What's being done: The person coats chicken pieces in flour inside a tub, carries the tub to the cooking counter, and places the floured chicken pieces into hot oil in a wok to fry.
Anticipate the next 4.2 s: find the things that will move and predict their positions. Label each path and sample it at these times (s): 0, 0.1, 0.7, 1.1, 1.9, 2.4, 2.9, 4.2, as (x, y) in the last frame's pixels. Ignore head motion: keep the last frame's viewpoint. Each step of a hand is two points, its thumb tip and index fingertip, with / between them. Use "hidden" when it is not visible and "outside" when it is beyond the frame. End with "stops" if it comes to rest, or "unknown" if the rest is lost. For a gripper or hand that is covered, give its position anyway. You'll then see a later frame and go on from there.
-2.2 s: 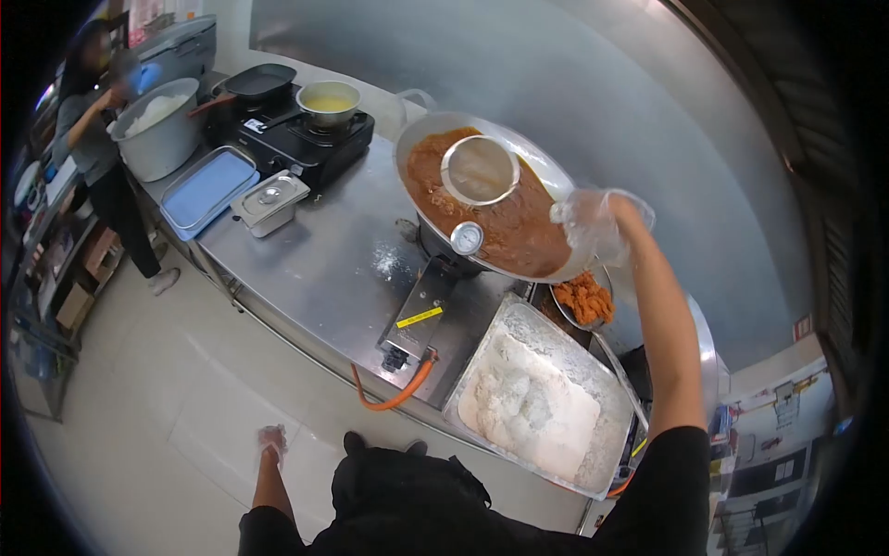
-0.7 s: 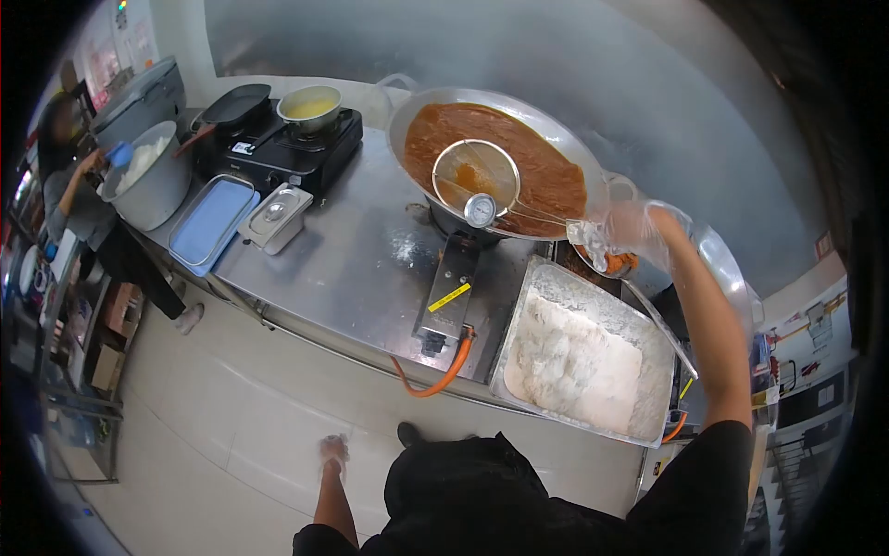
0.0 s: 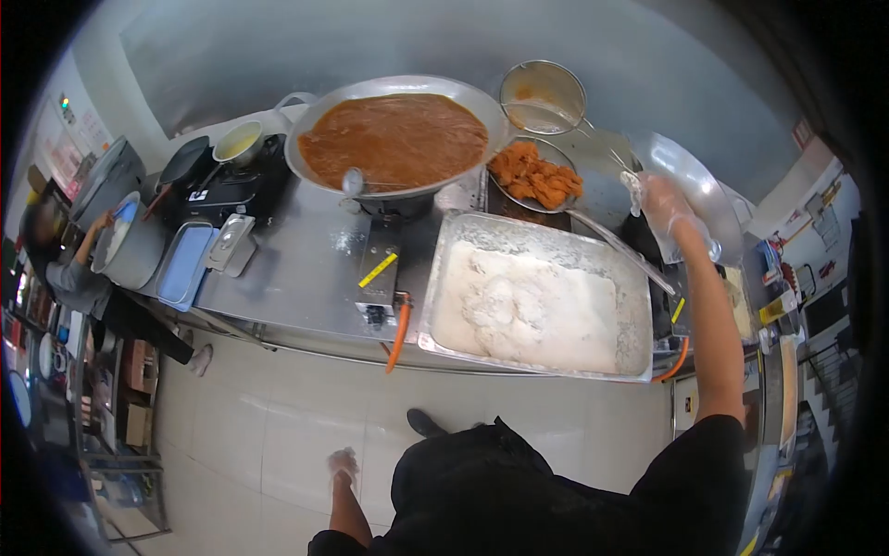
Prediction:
fine mesh skimmer with wire handle: (547, 101) (574, 133) (593, 160) (454, 69) (367, 147) (344, 149) (440, 94) (467, 84)
left hand: (348, 447)/(352, 452) (351, 453)/(356, 457) (337, 461)/(341, 461) (317, 446)/(322, 448) (305, 400)/(308, 404) (311, 391)/(313, 398) (313, 389)/(315, 394) (329, 408)/(333, 409)
right hand: (642, 190)/(640, 188) (655, 222)/(655, 224) (645, 238)/(645, 241) (535, 84)/(534, 85) (413, 146)/(415, 151) (444, 149)/(438, 153) (481, 83)/(486, 85) (579, 145)/(574, 144)

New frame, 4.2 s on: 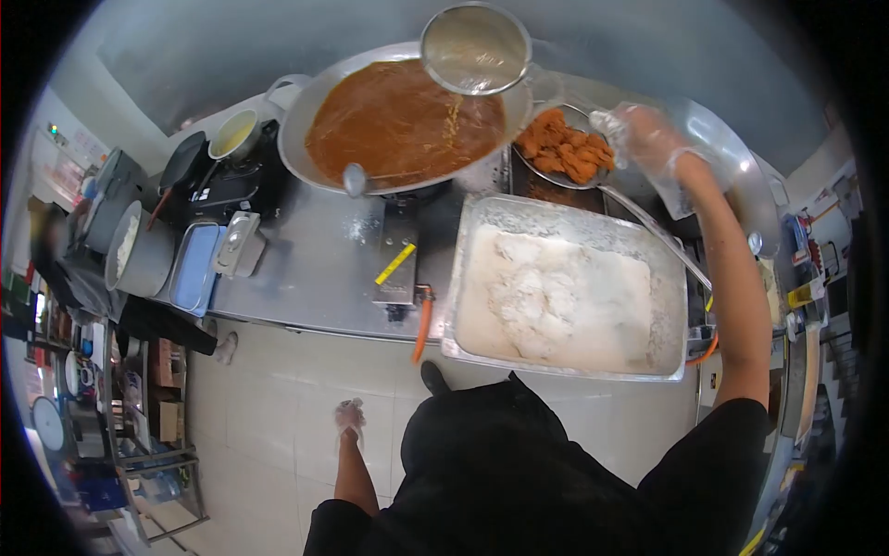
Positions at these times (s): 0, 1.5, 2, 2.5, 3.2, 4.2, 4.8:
fine mesh skimmer with wire handle: (481, 53) (394, 66) (339, 123) (385, 105) (465, 120) (444, 40) (459, 106)
left hand: (355, 402)/(359, 403) (363, 429)/(367, 434) (350, 402)/(354, 407) (353, 384)/(354, 389) (357, 399)/(358, 403) (343, 394)/(346, 398) (344, 419)/(349, 427)
right hand: (624, 130)/(618, 128) (451, 74)/(457, 73) (420, 115)/(428, 115) (490, 77)/(495, 77) (446, 84)/(452, 86) (507, 36)/(511, 34) (495, 95)/(505, 94)

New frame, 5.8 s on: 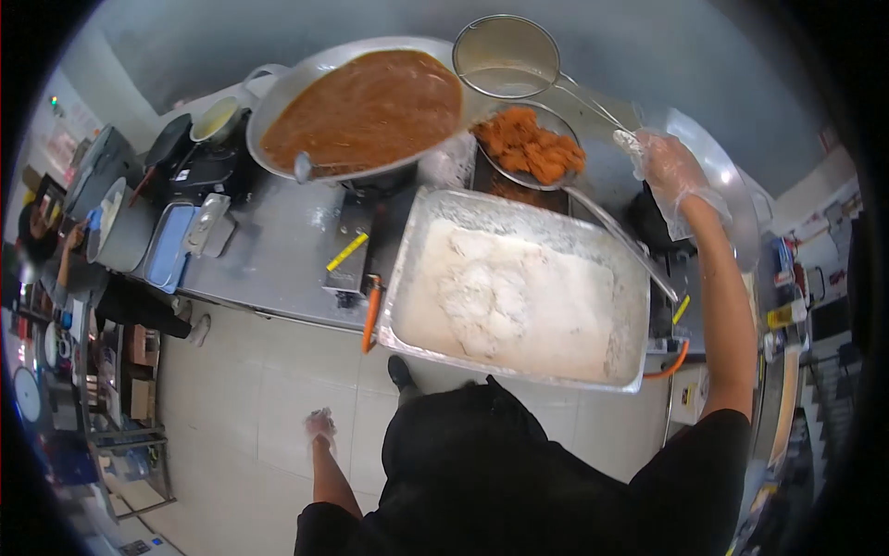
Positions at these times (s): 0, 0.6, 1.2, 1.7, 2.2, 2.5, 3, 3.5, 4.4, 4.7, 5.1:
fine mesh skimmer with wire handle: (511, 60) (539, 196) stops
floured chicken piece: hidden hidden (476, 292) (457, 285) (486, 264) (509, 256) (522, 243) (324, 80) (308, 101) hidden hidden
floured chicken piece: hidden hidden (514, 285) (513, 286) (561, 266) (572, 264) (602, 237) (437, 49) (358, 100) hidden hidden
left hand: (323, 411)/(324, 414) (329, 379)/(330, 376) (458, 304)/(454, 290) (460, 292)/(456, 277) (495, 263)/(483, 246) (511, 258)/(509, 238) (530, 216)/(538, 204) (314, 29)/(323, 30) (333, 18)/(339, 19) (458, 199)/(465, 197) (456, 234)/(454, 241)
right hand: (647, 160)/(644, 150) (629, 237)/(628, 232) (532, 311)/(532, 292) (514, 301)/(508, 287) (574, 268)/(572, 247) (584, 261)/(583, 238) (612, 216)/(614, 189) (450, 31)/(454, 10) (430, 11)/outside (592, 216)/(588, 211) (558, 267)/(555, 268)

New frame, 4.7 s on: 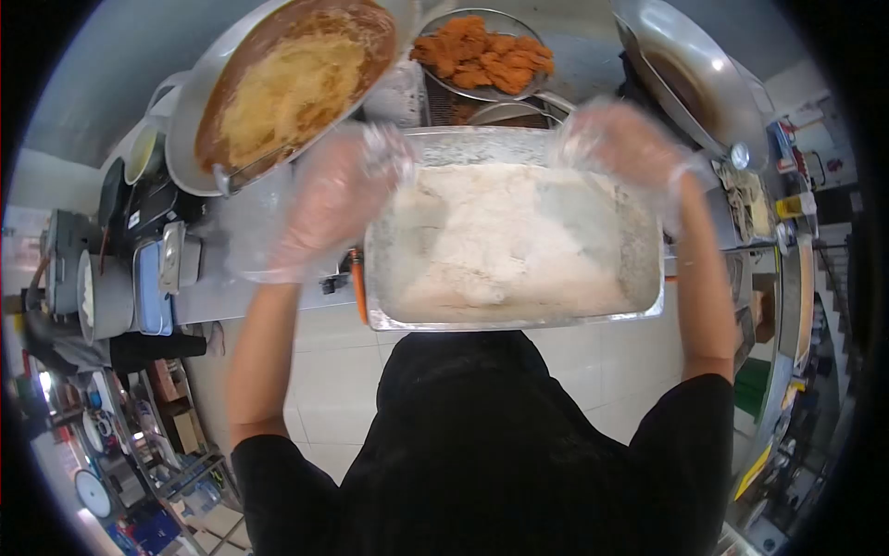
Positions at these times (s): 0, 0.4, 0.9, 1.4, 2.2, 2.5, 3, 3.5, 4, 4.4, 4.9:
floured chicken piece: hidden hidden (450, 180) (440, 193) (491, 214) (496, 203) (446, 199) (173, 108) (213, 119) (125, 136) hidden
floured chicken piece: hidden (553, 201) (547, 189) (580, 208) (603, 219) (592, 213) (503, 33) (287, 18) (279, 38) (186, 43) hidden
left hand: (400, 164)/(409, 159) (425, 177)/(426, 184) (442, 176)/(434, 180) (443, 190)/(432, 179) (487, 219)/(492, 204) (470, 211)/(477, 192) (400, 218)/(411, 196) (142, 116)/(147, 101) (193, 113)/(195, 108) outside (439, 256)/(437, 218)
right hand: (583, 139)/(576, 131) (549, 184)/(546, 186) (569, 188)/(564, 167) (601, 207)/(591, 190) (619, 219)/(613, 197) (621, 208)/(609, 185) outside outside (295, 12)/(282, 15) outside (557, 251)/(556, 223)

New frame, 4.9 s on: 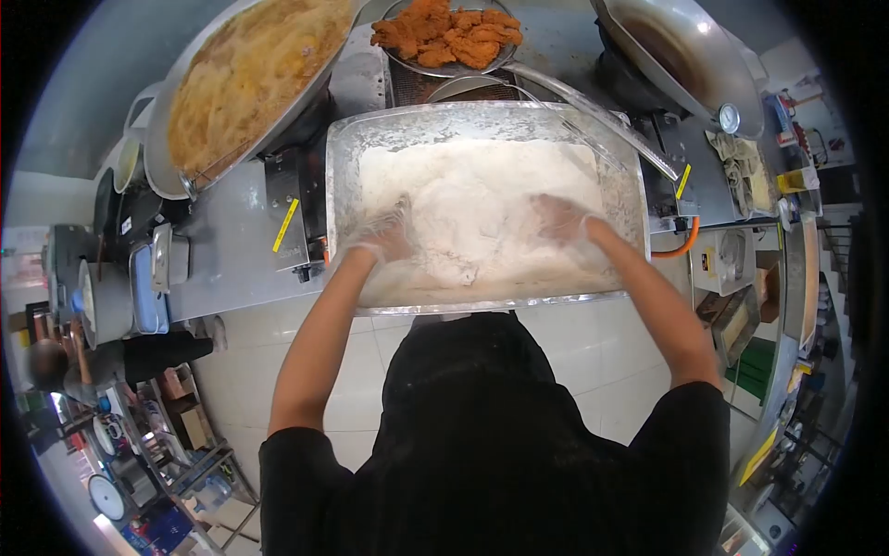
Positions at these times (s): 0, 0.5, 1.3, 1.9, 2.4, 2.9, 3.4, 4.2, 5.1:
floured chicken piece: hidden (431, 228) (425, 226) (436, 203) (250, 96) (107, 130) (135, 99) (170, 113) hidden
floured chicken piece: hidden (506, 198) (516, 185) (543, 165) (434, 30) (170, 18) (211, 19) hidden hidden
left hand: (406, 239)/(403, 200) (427, 232)/(427, 208) (413, 229)/(416, 216) (411, 195)/(402, 191) (163, 116)/(169, 92) (85, 122)/(86, 114) (115, 95)/(116, 85) (155, 103)/(160, 96) (432, 235)/(419, 191)
right hand: (535, 227)/(533, 199) (547, 193)/(536, 169) (538, 183)/(535, 153) (557, 153)/(555, 135) outside unknown

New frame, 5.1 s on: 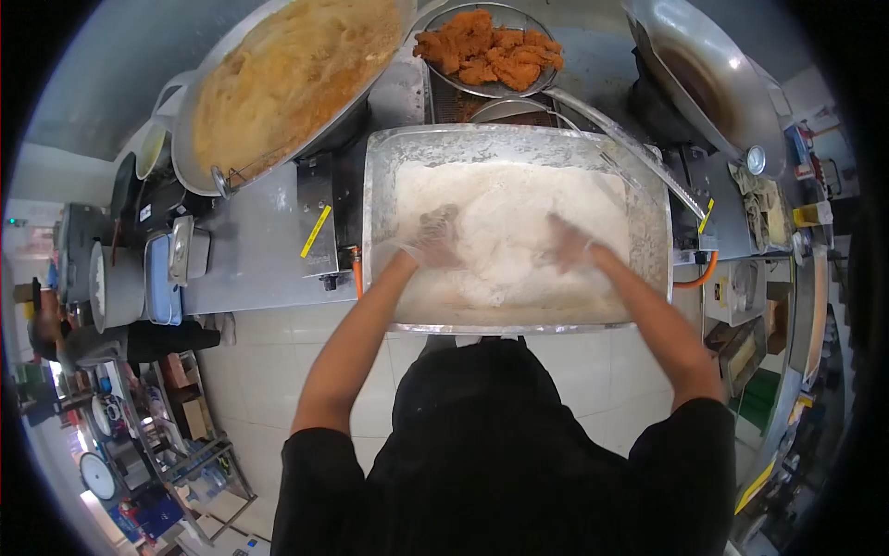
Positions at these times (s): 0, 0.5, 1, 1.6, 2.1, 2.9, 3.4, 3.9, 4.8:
floured chicken piece: hidden (458, 212) (466, 202) (491, 213) (517, 229) (155, 98) (199, 145) hidden hidden
floured chicken piece: hidden (540, 244) (537, 263) (565, 216) (578, 210) outside (316, 54) hidden hidden
left hand: (466, 255)/(455, 209) (457, 221)/(448, 202) (458, 204)/(448, 192) (476, 211)/(481, 198) (495, 207)/(502, 192) (153, 80)/(162, 69) (163, 70)/(165, 65) (435, 285)/(436, 265) (523, 225)/(496, 181)
right hand: (545, 253)/(547, 219) (551, 256)/(555, 240) (548, 268)/(536, 250) (580, 228)/(567, 205) (594, 202)/(581, 185) outside outside (569, 194)/(556, 161) (521, 200)/(530, 185)

